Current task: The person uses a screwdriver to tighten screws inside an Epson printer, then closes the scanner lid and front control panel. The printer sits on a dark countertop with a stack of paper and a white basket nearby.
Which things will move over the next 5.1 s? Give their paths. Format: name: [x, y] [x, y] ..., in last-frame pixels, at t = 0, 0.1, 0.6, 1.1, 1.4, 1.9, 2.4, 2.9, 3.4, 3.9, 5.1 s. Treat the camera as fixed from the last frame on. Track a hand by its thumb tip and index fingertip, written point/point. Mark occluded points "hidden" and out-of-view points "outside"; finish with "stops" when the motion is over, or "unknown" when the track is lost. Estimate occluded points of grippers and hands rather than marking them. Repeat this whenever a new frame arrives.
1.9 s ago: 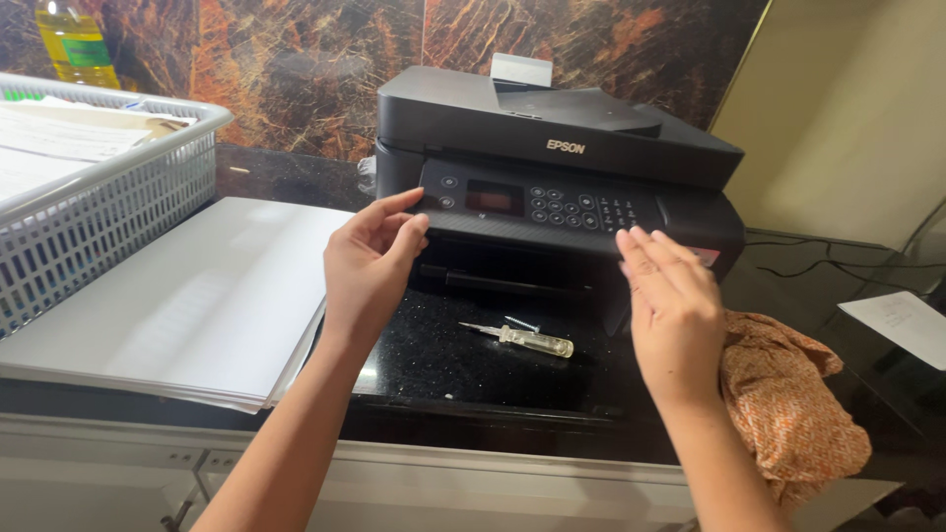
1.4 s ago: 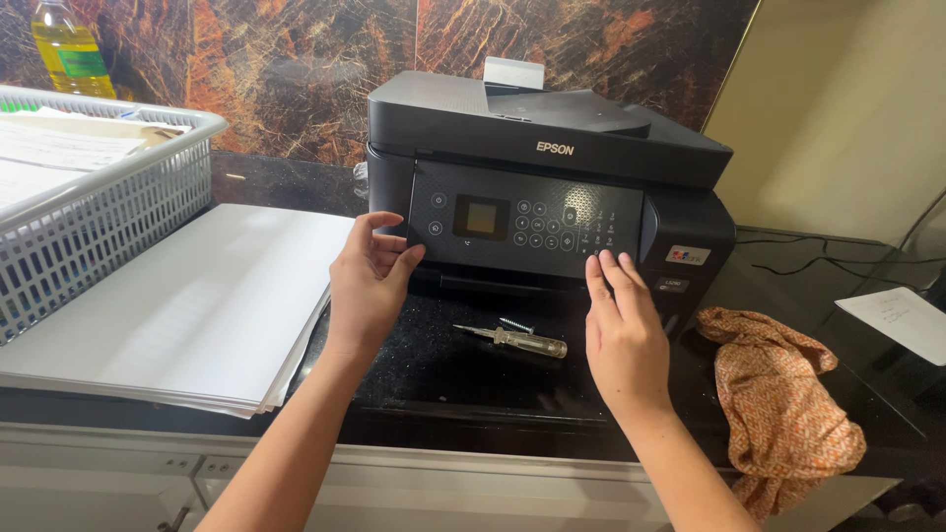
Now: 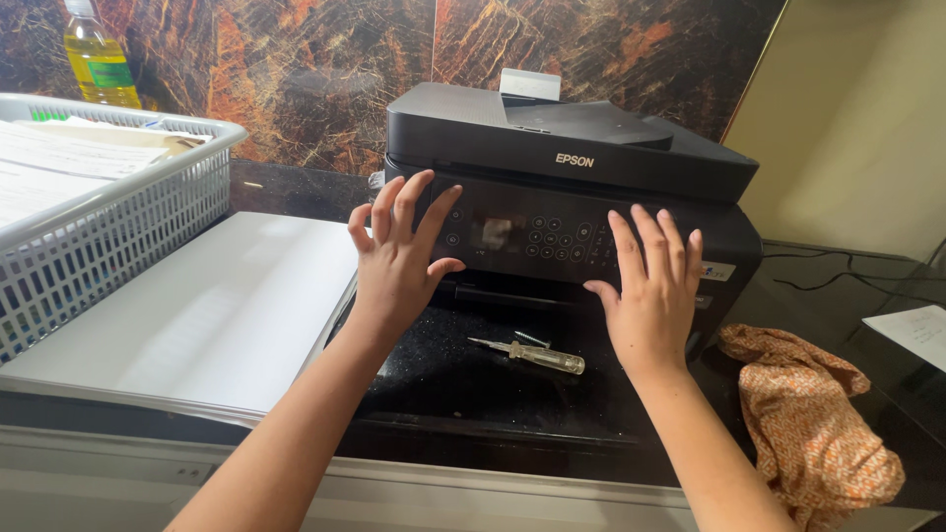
black printer control panel: [535, 232] [535, 232] [535, 234] [558, 233] [558, 233] [558, 233] [558, 227] stops
left hand: [467, 270]/[452, 192] [467, 268]/[451, 191] [467, 263]/[446, 190] [462, 263]/[449, 219] [451, 244]/[437, 217] [470, 261]/[485, 265] [468, 266]/[472, 259] [470, 269]/[468, 257] [468, 270]/[471, 261] [464, 270]/[472, 266] [477, 274]/[463, 274]
right hand: [588, 285]/[615, 216] [587, 283]/[614, 214] [585, 277]/[615, 208] [542, 369]/[553, 340] [554, 372]/[555, 344] [581, 294]/[575, 282] [591, 281]/[581, 273] [603, 279]/[589, 273] [603, 284]/[591, 279] [609, 285]/[592, 279] [622, 294]/[623, 288]

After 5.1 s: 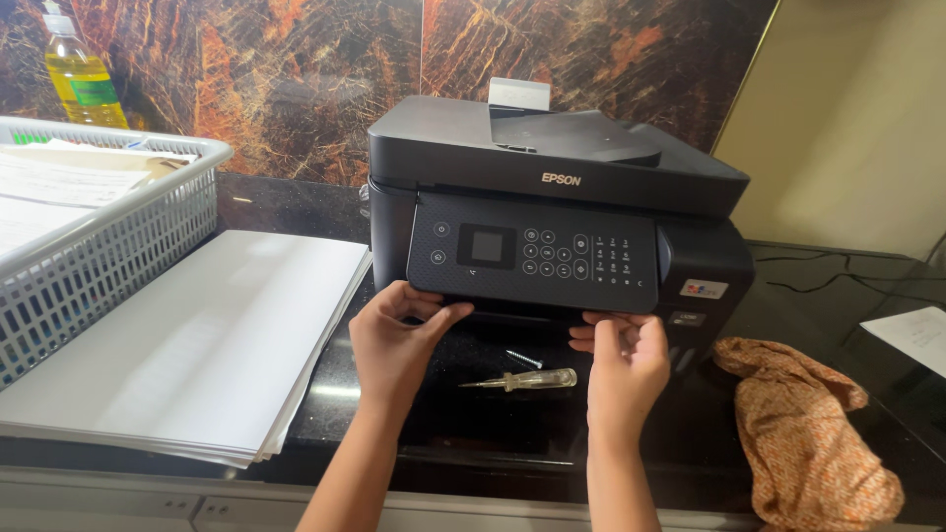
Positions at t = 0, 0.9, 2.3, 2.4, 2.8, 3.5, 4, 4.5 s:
left hand: [456, 302]/[441, 303] [447, 289]/[396, 257] [453, 250]/[387, 215] [449, 254]/[386, 224] [446, 302]/[439, 270] [462, 283]/[464, 244] stops
right hand: [604, 318]/[605, 312] [640, 305]/[642, 276] [664, 278]/[695, 268] [667, 280]/[699, 270] [601, 326]/[598, 292] [573, 299]/[590, 254] [567, 290]/[578, 247] [566, 286]/[577, 245]

